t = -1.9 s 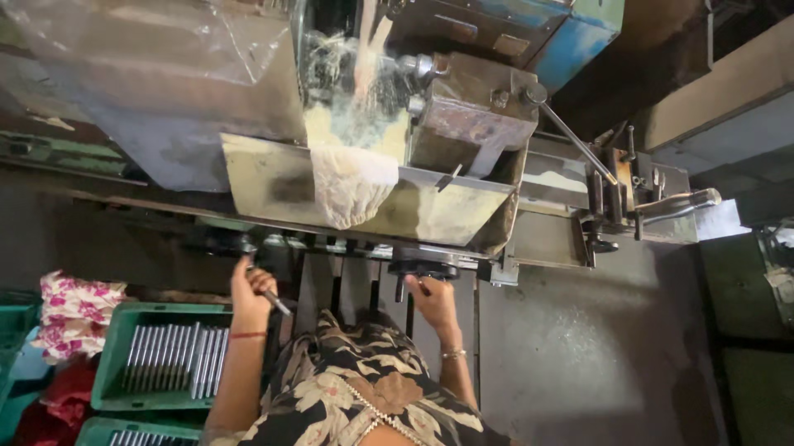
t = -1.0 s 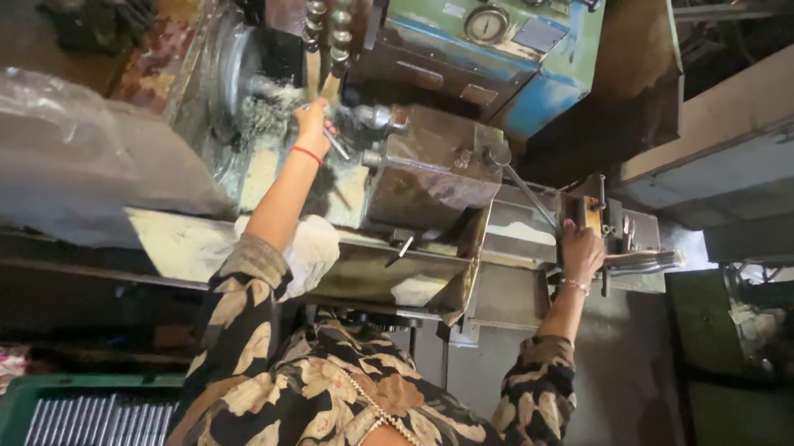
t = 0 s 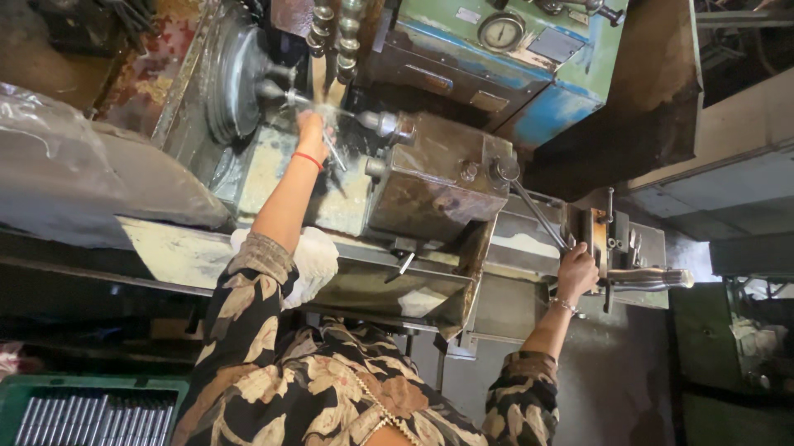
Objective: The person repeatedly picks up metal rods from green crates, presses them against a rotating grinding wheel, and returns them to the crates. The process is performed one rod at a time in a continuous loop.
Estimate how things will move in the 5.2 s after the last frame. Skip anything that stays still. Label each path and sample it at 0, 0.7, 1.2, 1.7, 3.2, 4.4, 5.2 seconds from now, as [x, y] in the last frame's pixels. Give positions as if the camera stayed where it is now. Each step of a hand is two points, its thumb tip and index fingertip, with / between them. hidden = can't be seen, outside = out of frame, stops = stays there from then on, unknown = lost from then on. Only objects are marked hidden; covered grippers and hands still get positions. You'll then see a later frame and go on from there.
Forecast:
steel rod: [331, 149] [337, 124] [330, 116] [322, 102] [318, 111] hidden hidden
steel rod: [323, 107] [339, 120] [325, 122] [310, 103] [248, 220] [326, 298] [327, 353]
small metal ring clamp (drive dog): hidden [318, 94] [303, 99] [296, 89] [289, 104] hidden hidden
small metal ring clamp (drive dog): [293, 97] [311, 90] [299, 102] [282, 95] [255, 209] [304, 295] [297, 357]
flat metal snap gauge: [401, 266] [401, 266] [401, 266] [401, 266] [401, 266] [357, 304] [368, 368]
long steel tailstock lever: [541, 217] [541, 217] [541, 213] [541, 200] [544, 218] stops
left hand: [323, 101]/[314, 91] [343, 89]/[333, 82] [333, 96]/[317, 88] [321, 83]/[297, 77] [269, 218]/[264, 236] [300, 270]/[304, 259] [291, 328]/[297, 319]
right hand: [584, 237]/[577, 253] [588, 236]/[583, 253] [587, 236]/[580, 247] [591, 224]/[585, 237] [474, 340]/[464, 332] [354, 293]/[360, 293] [365, 340]/[367, 340]

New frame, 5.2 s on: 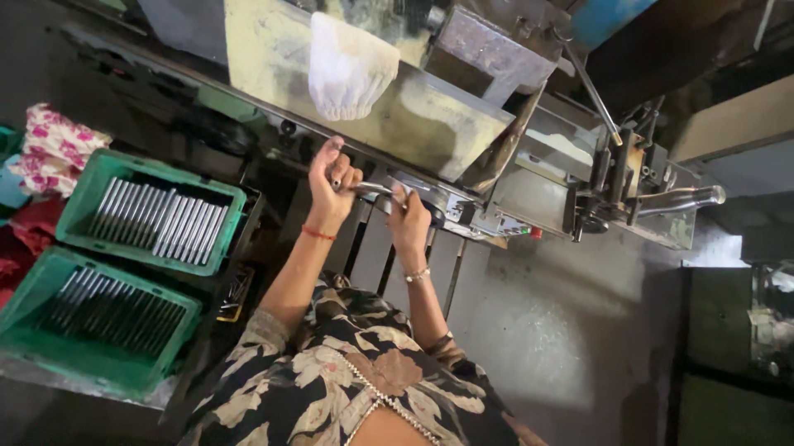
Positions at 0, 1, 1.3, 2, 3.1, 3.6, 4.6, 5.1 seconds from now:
steel rod: [362, 187] [314, 176] [301, 180] [229, 177] [167, 213] [128, 198] hidden hidden
small metal ring clamp (drive dog): [336, 183] [293, 165] [273, 172] [228, 171] [182, 202] [169, 176] [289, 219] [294, 224]
flat metal snap gauge: [401, 195] [331, 190] [314, 195] [481, 83] [456, 99] stops
left hand: [336, 152]/[342, 147] [307, 162]/[297, 170] [269, 136]/[269, 142] [249, 170]/[235, 180] [187, 189]/[169, 214] [137, 179]/[150, 192] [189, 316]/[196, 326] [221, 333]/[214, 342]
right hand: [397, 190]/[397, 198] [336, 189]/[341, 185] [322, 178]/[323, 185] [474, 76]/[488, 81] [204, 179]/[198, 188] [148, 177]/[150, 166] [310, 225]/[308, 221] [313, 233]/[312, 227]

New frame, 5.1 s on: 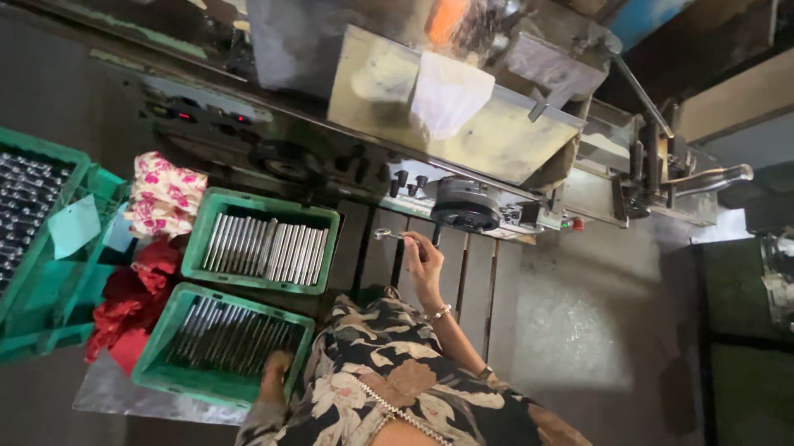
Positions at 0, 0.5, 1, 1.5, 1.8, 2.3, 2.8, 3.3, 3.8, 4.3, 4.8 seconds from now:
steel rod: hidden [310, 271] [427, 206] [474, 213] [476, 235] [436, 218] [450, 190] [443, 178] [451, 135] [457, 46] [438, 38]
small metal ring clamp (drive dog): [388, 234] [396, 233] [448, 208] [488, 218] [480, 236] [466, 200] [460, 193] [454, 187] [463, 142] hidden hidden
long steel tailstock lever: [643, 95] [643, 95] [643, 95] [643, 95] [643, 95] [643, 95] [643, 95] [643, 95] [643, 95] [624, 97] [613, 116]
left hand: [308, 349]/[300, 360] [314, 294]/[313, 296] [438, 215]/[436, 196] [491, 222]/[487, 209] [494, 248]/[497, 228] [483, 199]/[476, 200] [482, 196]/[472, 192] [468, 181]/[461, 182] [484, 137]/[477, 136] [475, 6]/[464, 6] [446, 0]/outside
right hand: [409, 240]/[404, 236] [418, 238]/[413, 234] [483, 220]/[477, 215] [518, 230]/[516, 223] [505, 227]/[497, 241] [482, 211]/[494, 213] [477, 212]/[486, 206] [471, 222]/[464, 222] [482, 167]/[477, 176] [648, 108]/[648, 120] [647, 140]/[640, 158]

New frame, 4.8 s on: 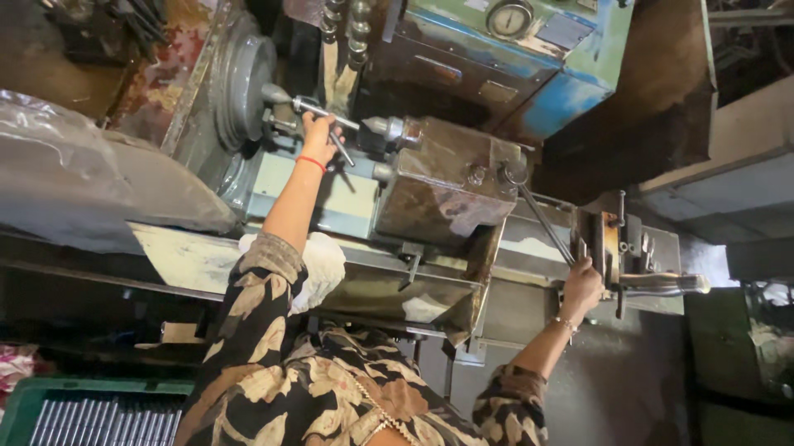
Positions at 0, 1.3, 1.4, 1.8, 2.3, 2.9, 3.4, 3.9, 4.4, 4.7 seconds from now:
steel rod: [326, 114] [313, 119] [313, 119] [295, 109] [202, 290] [129, 370] [127, 414] [140, 416] [148, 433] outside
steel rod: [337, 145] [331, 112] [330, 112] [330, 112] [330, 112] hidden hidden hidden hidden hidden
small metal ring clamp (drive dog): [298, 105] [286, 102] [286, 103] [259, 75] [208, 281] [109, 368] [96, 416] [103, 432] [110, 444] outside
flat metal snap gauge: [411, 270] [411, 270] [411, 270] [411, 270] [411, 270] [348, 278] [151, 415] [153, 433] [176, 440] [191, 433]
left hand: [337, 109]/[322, 100] [322, 93]/[300, 90] [321, 91]/[300, 91] [297, 87]/[293, 101] [234, 269]/[232, 281] [109, 347]/[115, 334] [130, 391]/[124, 375] [109, 390]/[103, 382] [116, 386]/[117, 377] [117, 412]/[124, 396]
right hand: [590, 250]/[586, 264] [590, 254]/[589, 259] [593, 258]/[593, 262] [487, 345]/[489, 362] [500, 312]/[508, 313] [347, 255]/[347, 258] [172, 387]/[188, 376] [179, 397]/[191, 387] [207, 392]/[216, 390] [211, 391]/[221, 382]

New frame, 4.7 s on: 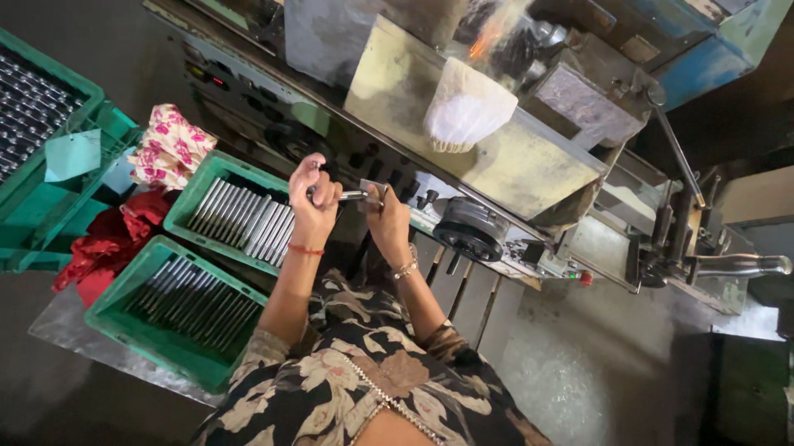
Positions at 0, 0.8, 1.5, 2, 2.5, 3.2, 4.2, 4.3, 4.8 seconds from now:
steel rod: [337, 195] [351, 178] [337, 179] [308, 206] [282, 202] [258, 212] hidden hidden hidden
steel rod: hidden hidden hidden hidden hidden hidden hidden [216, 297] [349, 194]
small metal ring clamp (drive dog): [311, 191] [315, 179] [342, 179] [325, 202] [322, 195] [403, 191] [409, 235] [404, 230] [384, 190]
flat metal snap gauge: [373, 193] [419, 211] [538, 131] stops
left hand: [311, 171]/[318, 163] [303, 148]/[305, 150] [359, 172]/[344, 183] [330, 187]/[318, 209] [301, 178]/[298, 202] [266, 215]/[263, 210] [246, 307]/[237, 315] [237, 294]/[226, 301] [349, 196]/[350, 196]
right hand: [371, 189]/[372, 191] [434, 188]/[427, 196] [448, 162]/[444, 170] [355, 191]/[346, 199] [317, 192]/[313, 187] [422, 202]/[420, 197] [426, 242]/[420, 237] [421, 239]/[415, 233] [405, 201]/[400, 195]

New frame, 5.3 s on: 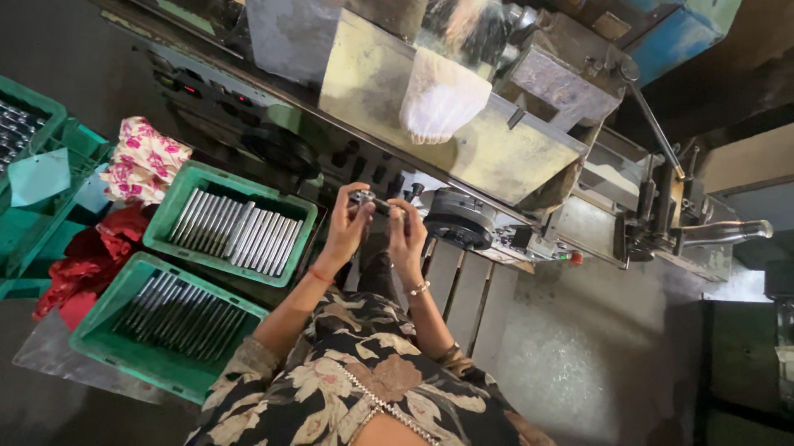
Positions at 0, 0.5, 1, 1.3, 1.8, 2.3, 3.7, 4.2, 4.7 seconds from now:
steel rod: hidden hidden hidden hidden hidden outside [451, 13] [454, 8] [487, 1]
steel rod: [359, 199] [361, 198] [374, 208] [389, 204] [412, 184] [480, 121] [463, 15] [469, 6] outside
small metal ring clamp (drive dog): [371, 201] [374, 203] [387, 212] [402, 210] [426, 194] [490, 135] outside outside hidden
long steel tailstock lever: [658, 130] [658, 130] [658, 130] [658, 130] [658, 130] [658, 130] [636, 145] [634, 147] [644, 150]
left hand: [372, 205]/[365, 187] [386, 205]/[377, 200] [400, 211]/[390, 211] [412, 206]/[403, 204] [434, 193]/[423, 189] [501, 130]/[492, 128] outside outside outside
right hand: [398, 211]/[391, 206] [402, 214]/[400, 222] [406, 226]/[410, 224] [423, 223]/[418, 218] [436, 221]/[436, 232] [495, 158]/[499, 171] [672, 168]/[665, 185] [665, 174]/[656, 193] [619, 214]/[619, 207]

